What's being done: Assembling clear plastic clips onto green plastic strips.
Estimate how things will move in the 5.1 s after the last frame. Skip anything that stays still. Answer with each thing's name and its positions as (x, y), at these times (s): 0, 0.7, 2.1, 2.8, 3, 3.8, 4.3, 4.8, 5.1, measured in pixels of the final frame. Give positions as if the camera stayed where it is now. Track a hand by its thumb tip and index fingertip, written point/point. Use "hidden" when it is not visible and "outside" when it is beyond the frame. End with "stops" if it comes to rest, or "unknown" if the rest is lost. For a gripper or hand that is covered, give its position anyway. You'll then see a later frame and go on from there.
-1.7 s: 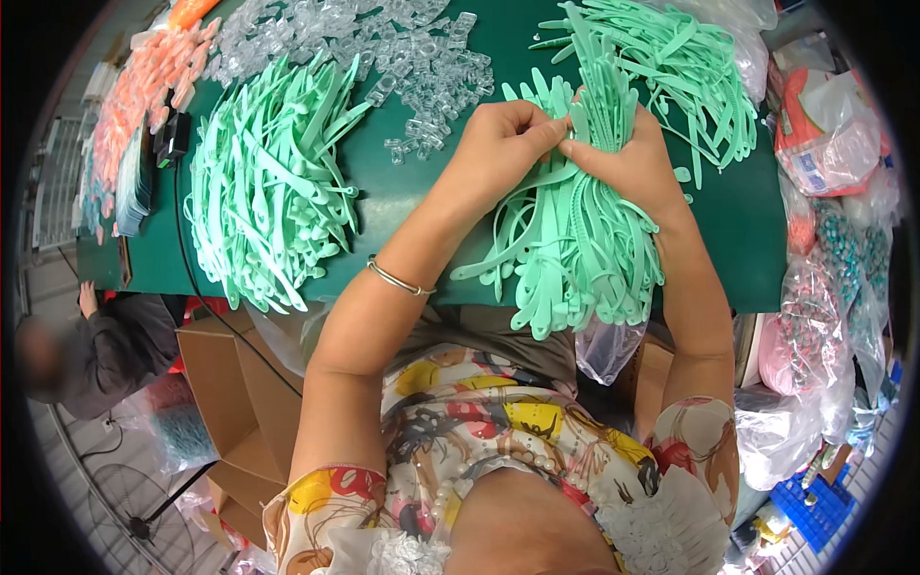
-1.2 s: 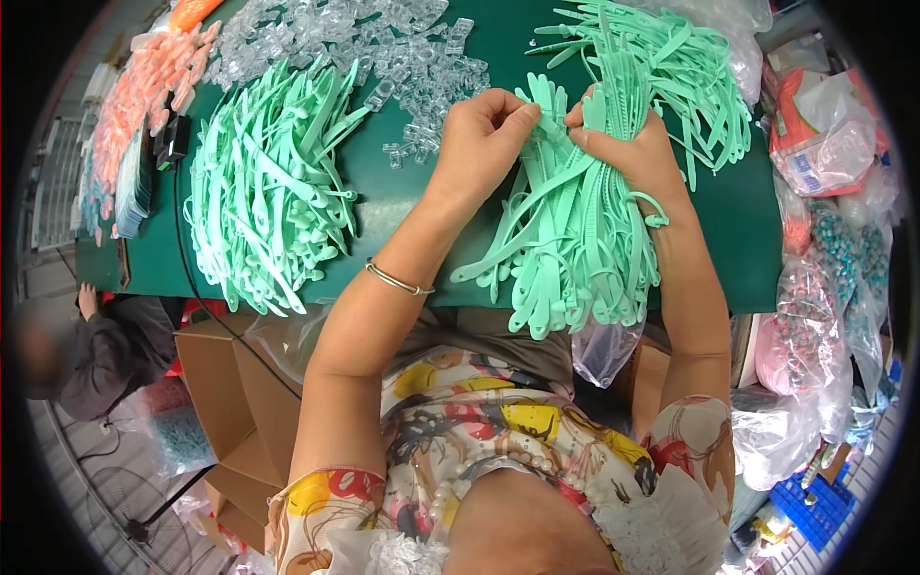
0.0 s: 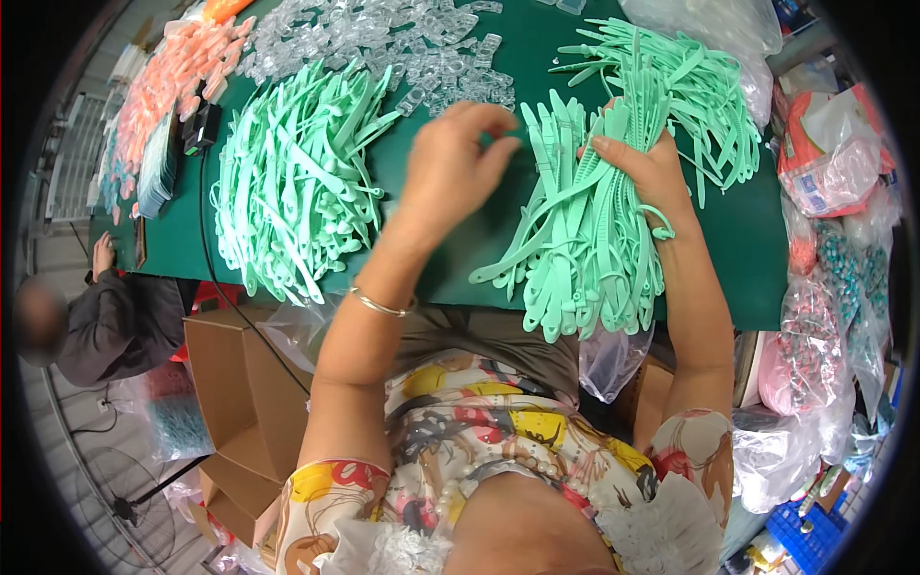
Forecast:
bundle of green plastic strips: (618, 198) (613, 200) (597, 201) (569, 211) (578, 200) (562, 195) (542, 180) (532, 178) (535, 183)
clear plastic clip: hidden (493, 143) (563, 148) hidden hidden hidden hidden hidden hidden
left hand: (509, 144)/(510, 125) (490, 148)/(485, 138) (563, 140)/(554, 154) (534, 128)/(533, 143) (523, 123)/(518, 136) (455, 151)/(453, 143) (479, 146)/(466, 130) unknown
right hand: (598, 140)/(604, 111) (591, 144)/(596, 109) (570, 156)/(580, 115) (561, 162)/(569, 120) (563, 140)/(566, 111) (552, 140)/(554, 112) (533, 129)/(539, 102) (522, 123)/(527, 96) (525, 121)/(532, 100)

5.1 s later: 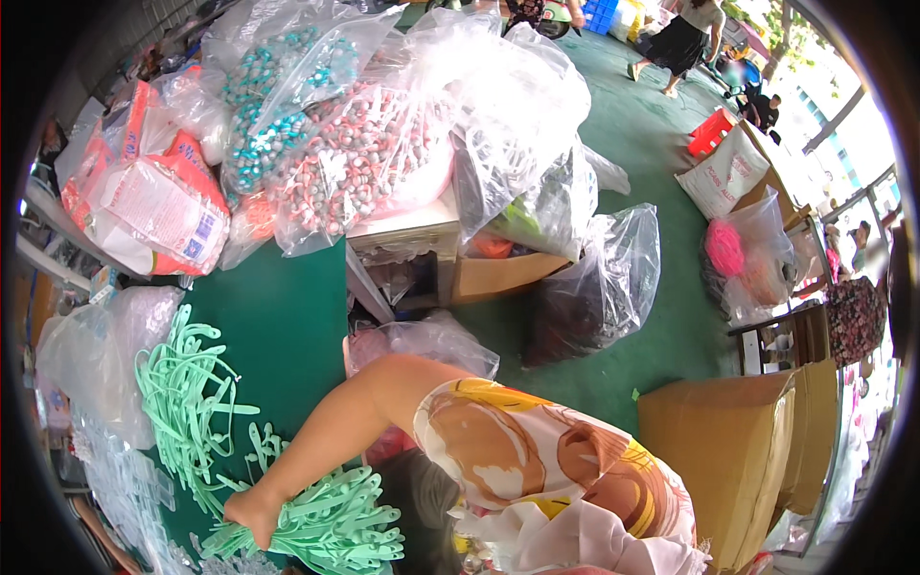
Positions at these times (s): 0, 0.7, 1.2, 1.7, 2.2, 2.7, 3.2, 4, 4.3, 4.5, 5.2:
bundle of green plastic strips: (306, 523) (311, 529) (306, 525) (315, 521) (325, 519) (326, 517) hidden hidden hidden hidden (328, 519)
left hand: (292, 569)/(291, 574) outside outside (280, 542)/(281, 545) (279, 539)/(279, 540) (275, 530)/(276, 530) (272, 519)/(273, 518) (267, 507)/(267, 506) (265, 501)/(266, 500) (265, 498)/(265, 497) (267, 473)/(267, 473)
right hand: (266, 545)/(249, 536) (259, 560)/(240, 552) (271, 557)/(249, 541) (251, 558)/(227, 547) (264, 568)/(255, 550) (269, 569)/(254, 550) unknown

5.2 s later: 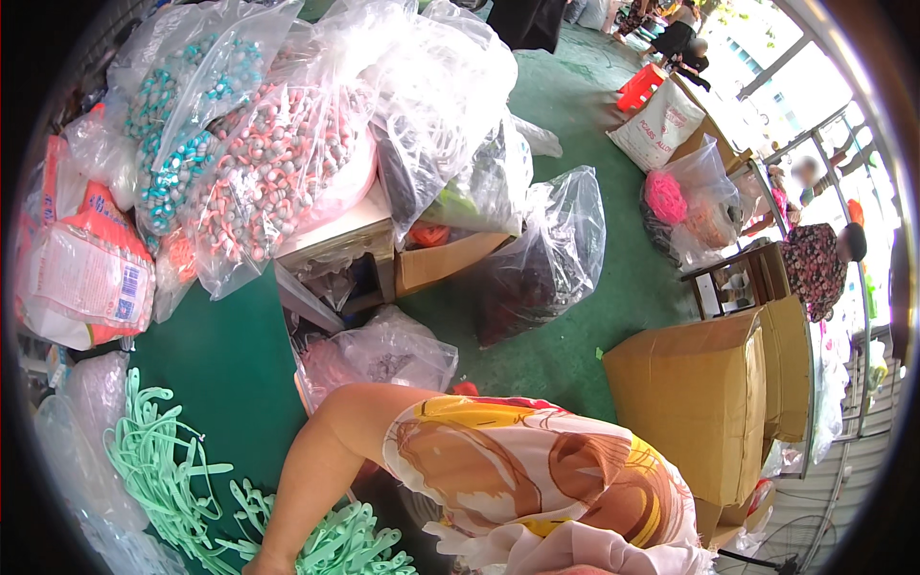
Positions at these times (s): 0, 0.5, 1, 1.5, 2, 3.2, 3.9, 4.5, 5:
bundle of green plastic strips: (332, 549) (333, 564) outside (306, 572) (310, 572) (294, 564) (295, 567) (295, 565) (303, 572)
left hand: (260, 518)/(260, 517) (267, 547)/(268, 548) outside outside outside outside outside outside outside

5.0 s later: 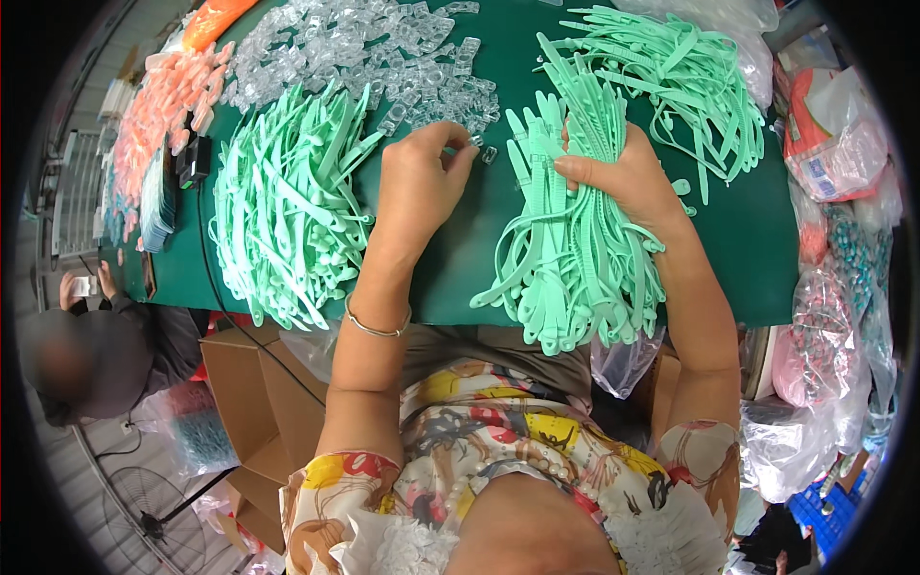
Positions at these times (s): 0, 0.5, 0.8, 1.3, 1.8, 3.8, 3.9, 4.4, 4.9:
clear plastic clip: (474, 142) (530, 138) (532, 148) (533, 138) (541, 146) (536, 150) (544, 159) (558, 157) (542, 150)
left hand: (470, 151)/(465, 140) (522, 145)/(517, 130) (526, 152)/(527, 136) (524, 135)/(528, 131) (526, 143)/(537, 143) (526, 142)/(535, 152) (538, 151)/(542, 164) (548, 159)/(543, 182) (524, 131)/(522, 148)
right hand: (561, 164)/(565, 137) (560, 165)/(562, 146) (560, 164)/(562, 144) (559, 165)/(562, 142) (557, 170)/(559, 144) (561, 167)/(558, 146) (561, 169)/(558, 148) (551, 182)/(554, 141) (572, 170)/(566, 129)

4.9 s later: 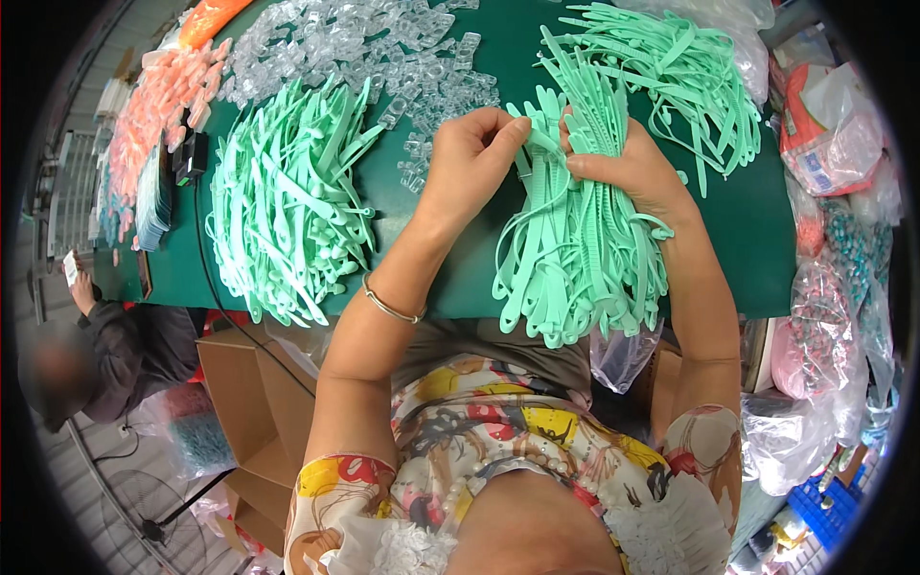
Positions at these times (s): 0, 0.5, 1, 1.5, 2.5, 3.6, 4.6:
bundle of green plastic strips: (598, 204) (613, 195) (605, 190) (604, 192) (586, 197) (577, 203) (575, 207)
clear plastic clip: hidden hidden hidden hidden (535, 134) (541, 156) (537, 150)
left hand: (524, 123)/(523, 141) (554, 150)/(543, 121) (595, 186)/(590, 174) (580, 170)/(581, 156) (525, 133)/(528, 132) (537, 148)/(530, 161) (525, 131)/(524, 154)
right hand: (573, 162)/(567, 121) (579, 136)/(587, 105) (568, 145)/(562, 111) (578, 134)/(573, 121) (561, 155)/(558, 129) (553, 161)/(554, 140) (552, 168)/(557, 143)

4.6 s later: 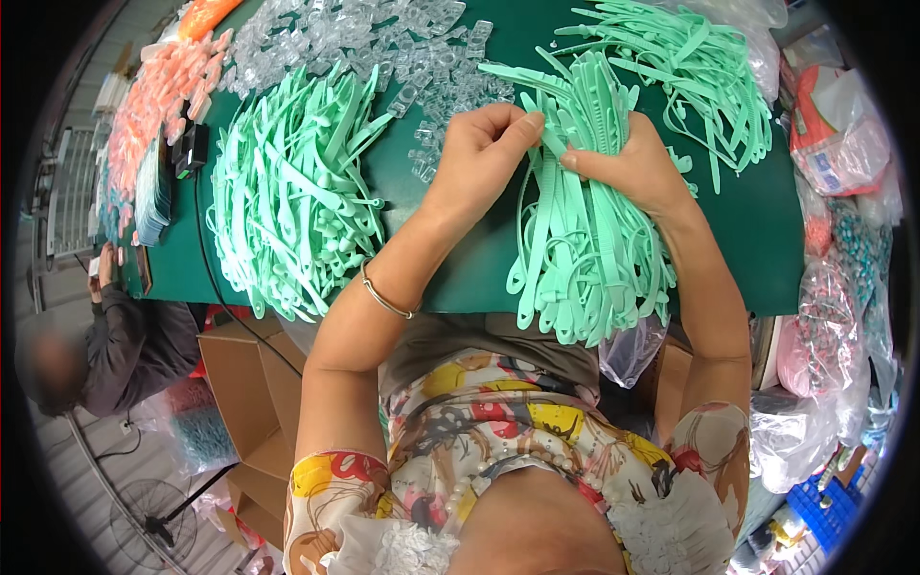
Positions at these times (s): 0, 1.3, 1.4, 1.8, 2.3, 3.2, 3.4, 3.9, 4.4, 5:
bundle of green plastic strips: (591, 200) (602, 196) (597, 194) (596, 196) (593, 197) (598, 198) (605, 193) (608, 192) (596, 193) (594, 194)
clear plastic clip: hidden (514, 121) (531, 126) (549, 143) (553, 146) (558, 138) (555, 139) hidden hidden hidden
clear plastic clip: hidden hidden hidden hidden hidden hidden hidden hidden (538, 123) (561, 139)
left hand: (542, 121)/(539, 145) (505, 127)/(499, 118) (527, 133)/(521, 123) (545, 141)/(539, 131) (546, 144)/(536, 156) (540, 120)/(539, 133) (537, 124)/(532, 128) (496, 118)/(488, 101) (535, 125)/(531, 119) (551, 133)/(551, 130)
right hand: (568, 160)/(572, 135) (578, 149)/(573, 120) (573, 150)/(570, 122) (571, 154)/(566, 133) (568, 148)/(568, 128) (575, 151)/(571, 124) (579, 142)/(573, 123) (577, 143)/(574, 119) (569, 154)/(571, 128) (565, 157)/(568, 134)

